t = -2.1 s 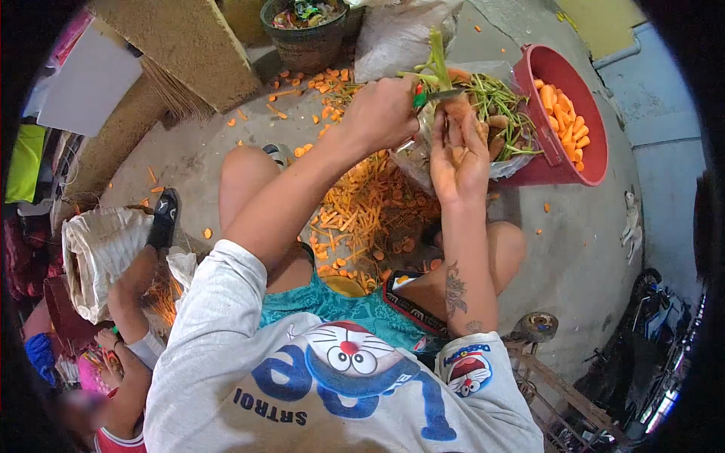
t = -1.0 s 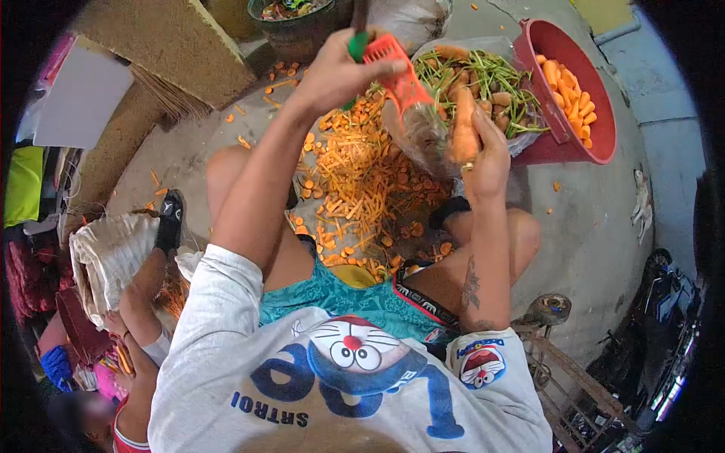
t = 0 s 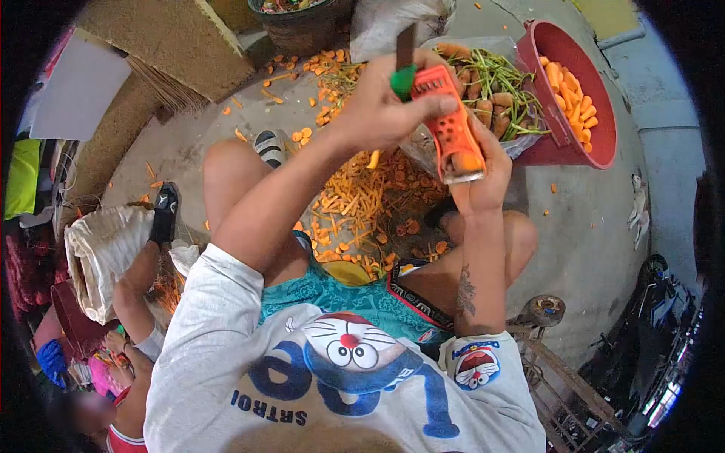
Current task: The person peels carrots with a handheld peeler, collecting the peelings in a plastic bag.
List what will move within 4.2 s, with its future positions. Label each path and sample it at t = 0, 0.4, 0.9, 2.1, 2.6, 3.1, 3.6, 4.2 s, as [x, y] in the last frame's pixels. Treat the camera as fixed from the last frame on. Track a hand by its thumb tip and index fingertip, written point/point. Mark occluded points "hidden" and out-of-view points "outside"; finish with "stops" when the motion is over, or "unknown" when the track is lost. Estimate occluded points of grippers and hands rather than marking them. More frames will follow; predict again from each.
green-handled knife: [403, 72] [394, 66] [324, 21] [347, 37] [399, 76] [342, 26] [314, 16] [448, 118]
orange plastic peeler: [446, 120] [442, 115] [384, 35] [404, 62] [449, 122] [402, 50] [375, 31] [408, 172]
tapered carrot: [466, 154] [468, 150] [453, 132] [460, 129] [473, 153] [463, 136] [447, 126] [469, 119]
left hand: [444, 78]/[437, 62] [437, 81]/[427, 63] [381, 14]/[374, 15] [407, 47]/[393, 32] [437, 82]/[427, 62] [402, 36]/[390, 24] [363, 12]/[354, 13] [413, 131]/[427, 103]
right hand: [481, 120]/[452, 100] [481, 121]/[456, 104] [476, 126]/[445, 106] [485, 135]/[452, 115] [487, 124]/[462, 103] [483, 126]/[452, 109] [458, 135]/[446, 98] [463, 124]/[465, 122]

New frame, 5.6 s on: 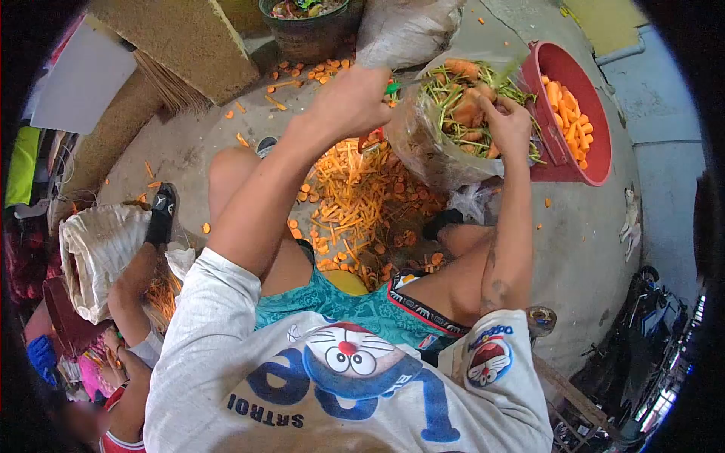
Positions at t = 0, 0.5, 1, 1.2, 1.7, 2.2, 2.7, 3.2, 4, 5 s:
green-handled knife: [397, 86] [411, 91] [394, 72] [408, 80] [404, 89] [407, 70] [361, 38] [409, 83] [411, 90] [389, 80]
orange plastic peeler: [372, 138] [394, 126] [382, 123] [401, 119] [398, 130] [446, 117] [415, 64] [452, 122] [455, 134] [436, 111]
thick stubby carrot: [471, 105] [445, 122] [473, 103] [483, 106] [489, 140] [472, 153] stops
left hand: [384, 99]/[376, 90] [396, 101]/[397, 83] [382, 89]/[377, 79] [406, 88]/[397, 79] [392, 111]/[389, 98] [448, 97]/[440, 86] [412, 44]/[404, 43] [455, 104]/[447, 93] [448, 105]/[442, 88] [435, 100]/[424, 82]
right hand: [475, 98]/[487, 102] [442, 108]/[437, 104] [472, 109]/[481, 95] [475, 115]/[483, 101] [511, 136]/[499, 111] [493, 137]/[475, 118] [493, 138]/[472, 116] [497, 136]/[476, 117] [497, 141]/[481, 117] [494, 150]/[473, 122]

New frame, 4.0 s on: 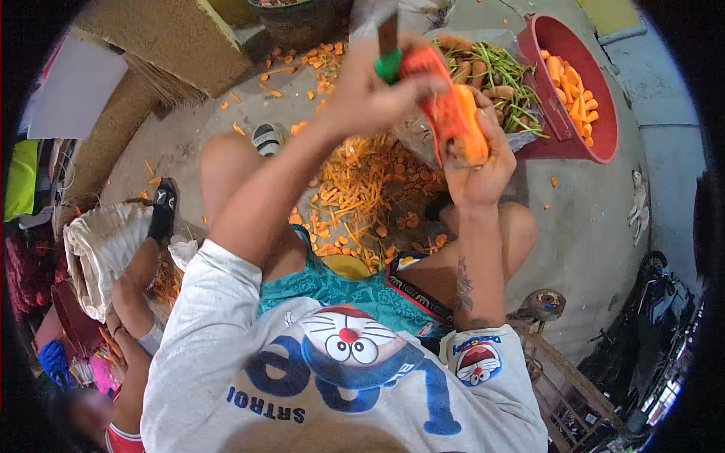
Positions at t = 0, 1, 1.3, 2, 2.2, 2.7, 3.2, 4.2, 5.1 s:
green-handled knife: [389, 59] [364, 51] [326, 15] [338, 19] [387, 66] [360, 35] [327, 15] [408, 78] [380, 72]
orange plastic peeler: [441, 102] [419, 79] [392, 36] [402, 50] [443, 102] [420, 68] [386, 34] [387, 130] [358, 124]
thick stubby carrot: [469, 126] [467, 122] [459, 125] [461, 131] [470, 126] [464, 135] [464, 124] [467, 118] [585, 105]
left hand: [431, 71]/[423, 54] [416, 67]/[403, 50] [382, 24]/[370, 13] [410, 37]/[399, 26] [444, 82]/[433, 59] [428, 66]/[418, 53] [381, 20]/[373, 18] [396, 95]/[389, 82] [363, 89]/[357, 80]
right hand: [489, 109]/[471, 85] [485, 117]/[460, 89] [480, 116]/[456, 90] [483, 115]/[462, 89] [486, 111]/[465, 89] [490, 125]/[462, 97] [488, 114]/[462, 91] [502, 105]/[461, 91] [611, 115]/[579, 82]

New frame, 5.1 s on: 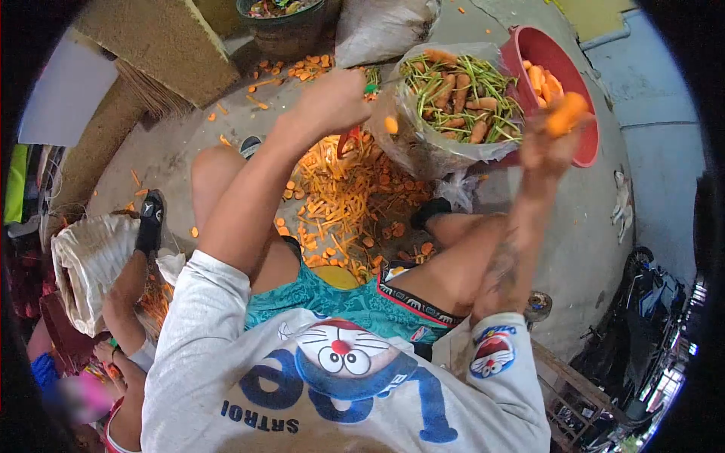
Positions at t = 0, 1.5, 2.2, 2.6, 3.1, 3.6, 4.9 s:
green-handled knife: [372, 87] [380, 79] [371, 64] [389, 74] [340, 39] [308, 25] [361, 46]
orange plastic peeler: [350, 138] [355, 128] [369, 111] [379, 120] [390, 69] [361, 35] [417, 86]
long slender carrot: hidden [447, 96] [440, 82] [430, 89] [458, 102] [437, 111] [451, 124]
left hand: [355, 104]/[349, 95] [363, 91]/[356, 81] [371, 78]/[366, 69] [384, 86]/[380, 75] [395, 60]/[386, 51] [354, 27]/[351, 24] [413, 65]/[401, 53]
right hand: [591, 123]/[560, 94] [454, 95]/[460, 92] [462, 91]/[459, 74] [438, 93]/[431, 82] [475, 89]/[460, 76] [455, 100]/[427, 90] [460, 95]/[436, 83]

